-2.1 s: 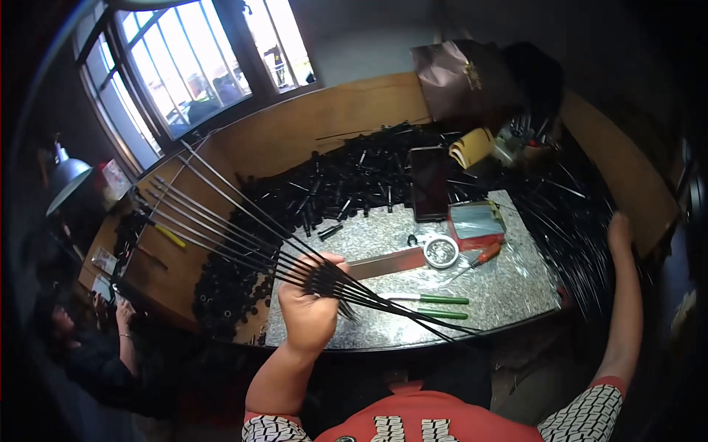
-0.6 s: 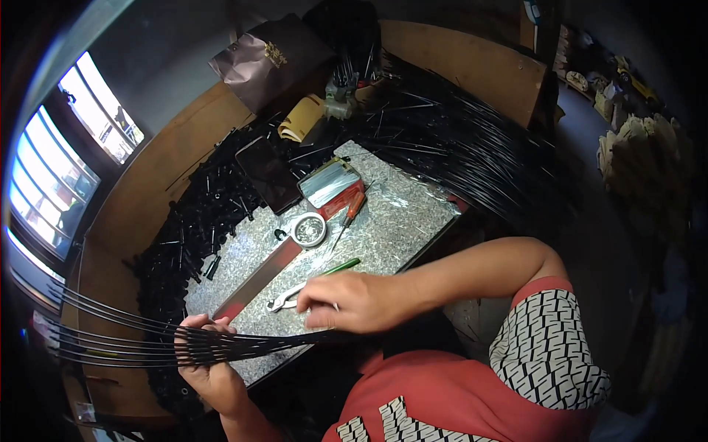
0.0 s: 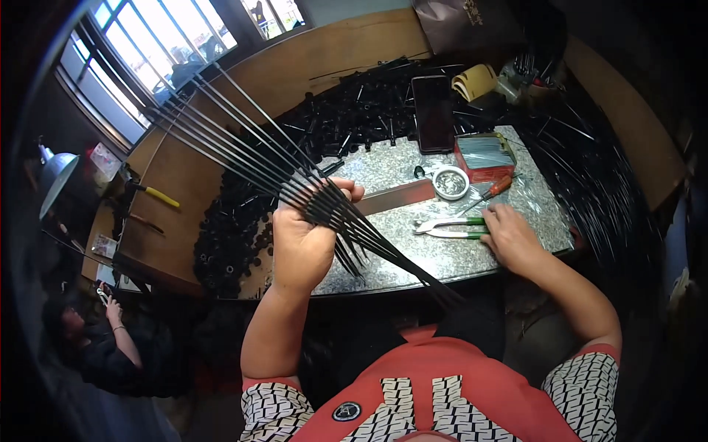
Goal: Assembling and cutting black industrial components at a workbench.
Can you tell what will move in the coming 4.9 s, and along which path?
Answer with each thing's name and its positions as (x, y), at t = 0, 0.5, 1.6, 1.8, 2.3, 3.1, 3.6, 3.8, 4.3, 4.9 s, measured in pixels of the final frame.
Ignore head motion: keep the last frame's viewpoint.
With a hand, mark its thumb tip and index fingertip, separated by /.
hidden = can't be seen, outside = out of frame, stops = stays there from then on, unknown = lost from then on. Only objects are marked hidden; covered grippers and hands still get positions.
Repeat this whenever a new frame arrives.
bundle of black umbrella ribs: (323, 208) (362, 189) (386, 248) (385, 247) (385, 244) (383, 245) hidden hidden hidden (382, 242)
left hand: (344, 199)/(352, 185) (381, 180)/(390, 161) (408, 303)/(406, 252) unknown
right hand: (478, 243)/(481, 217) (412, 295)/(411, 301) (467, 297)/(454, 283) (488, 159)/(484, 153) (490, 156)/(492, 151) (407, 184)/(400, 179) (404, 184)/(403, 182) (404, 184)/(403, 182) (404, 184)/(402, 182) (404, 177)/(401, 174)

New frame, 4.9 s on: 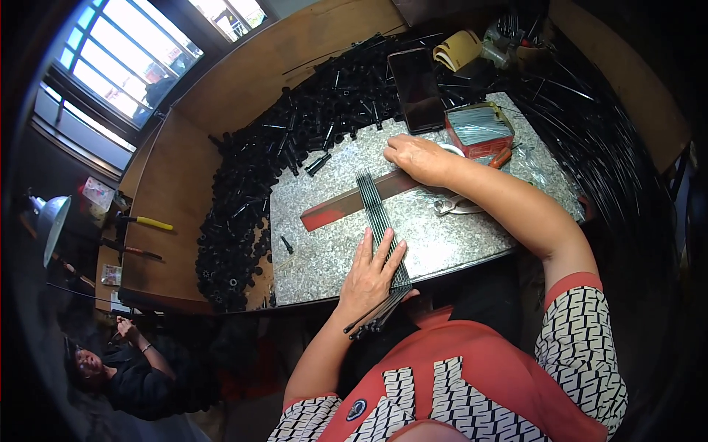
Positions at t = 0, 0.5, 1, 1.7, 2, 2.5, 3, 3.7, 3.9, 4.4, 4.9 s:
left hand: (414, 293)/(404, 242) (420, 296)/(399, 240) (418, 291)/(396, 239) (419, 294)/(401, 237) (411, 280)/(402, 237) (399, 272)/(400, 236) (417, 287)/(400, 238) unknown
right hand: (398, 161)/(395, 159) (404, 165)/(404, 162) (398, 167)/(396, 164) (383, 169)/(382, 166) (410, 143)/(408, 136) (495, 124)/(494, 125) (427, 142)/(412, 135) (397, 167)/(396, 165) (397, 167)/(397, 165) (394, 169)/(390, 166) (389, 167)/(377, 162)

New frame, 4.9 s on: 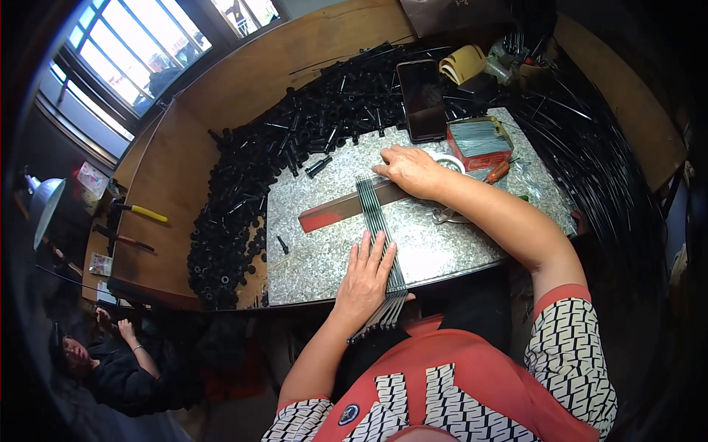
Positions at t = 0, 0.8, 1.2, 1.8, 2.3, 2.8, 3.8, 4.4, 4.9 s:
bundle of black umbrella ribs: hidden (378, 235) (380, 238) (378, 257) (372, 272) (372, 273) (376, 284) (377, 289) (388, 273)
thin silver wire: hidden hidden hidden hidden hidden (395, 260) (397, 286) (389, 297) (362, 305)
right hand: (390, 173)/(378, 168) (382, 175)/(372, 169) (432, 141)/(419, 132) (494, 135)/(493, 129) (485, 174)/(446, 155) (456, 250)/(422, 247) (450, 279)/(419, 275) (443, 293)/(409, 290) (402, 303)/(391, 292)

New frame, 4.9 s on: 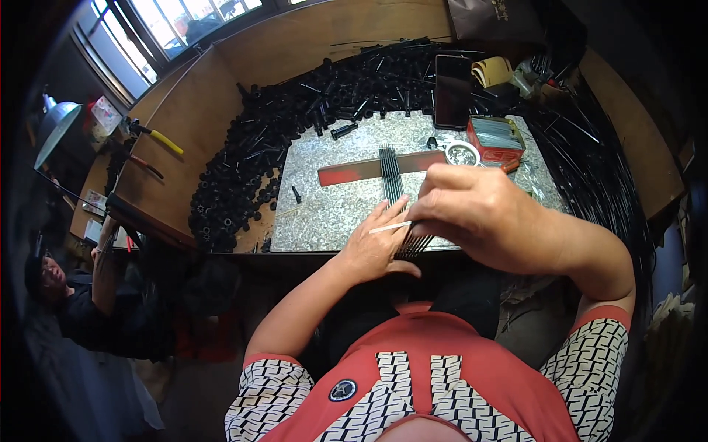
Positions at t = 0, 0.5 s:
bundle of black umbrella ribs: (405, 221) (424, 198)
left hand: (418, 274)/(419, 215) (426, 223)/(422, 191)
right hand: (427, 232)/(422, 214) (446, 30)/(450, 18)

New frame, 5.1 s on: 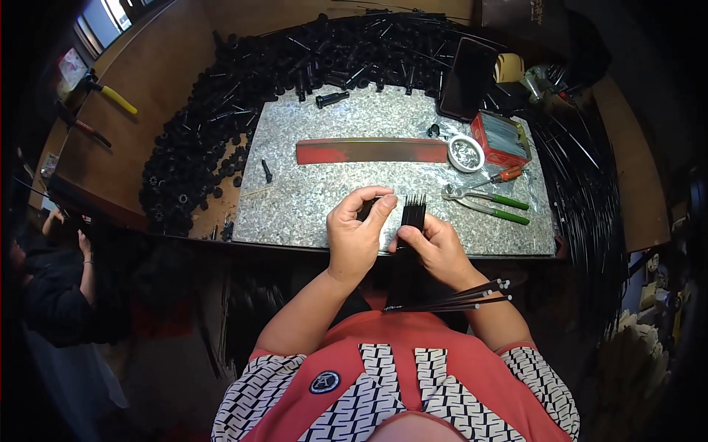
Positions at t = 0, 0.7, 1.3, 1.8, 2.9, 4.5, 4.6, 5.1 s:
black plastic umbrella top notch: (366, 209) (369, 214) (373, 225) (367, 226) (366, 223) (372, 189) (372, 189) (378, 193)
left hand: (391, 198)/(389, 195) (392, 206)/(388, 203) (398, 219)/(395, 217) (395, 219)/(393, 221) (394, 221)/(387, 225) (370, 186)/(372, 166) (370, 186)/(372, 166) (371, 191)/(378, 172)

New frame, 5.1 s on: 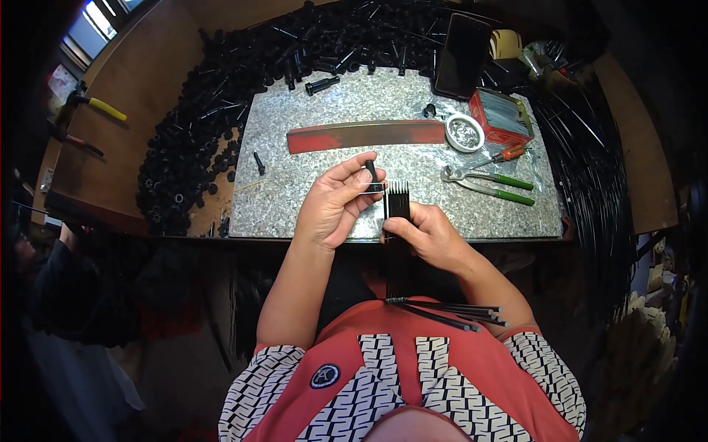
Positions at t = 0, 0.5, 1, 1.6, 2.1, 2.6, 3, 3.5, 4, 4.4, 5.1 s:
black plastic umbrella top notch: (373, 178) (376, 180) (377, 181) (373, 183) (377, 192) (375, 193) (374, 191) (373, 190) (376, 193) (383, 191) (385, 188)
left hand: (365, 177)/(372, 155) (367, 178)/(376, 158) (379, 202)/(379, 176) (374, 200)/(376, 178) (374, 209)/(383, 189) (375, 211)/(379, 189) (372, 204)/(382, 191) (362, 201)/(384, 193) (364, 206)/(386, 190) (367, 198)/(394, 194) (373, 196)/(403, 181)
right hand: (386, 220)/(388, 232) (383, 221)/(385, 231) (383, 224)/(388, 230) (383, 226)/(383, 222) (383, 234)/(384, 237) (383, 234)/(388, 239) (382, 234)/(391, 241) (386, 228)/(390, 238) (386, 229)/(387, 241) (390, 229)/(398, 241) (400, 69)/(402, 68)

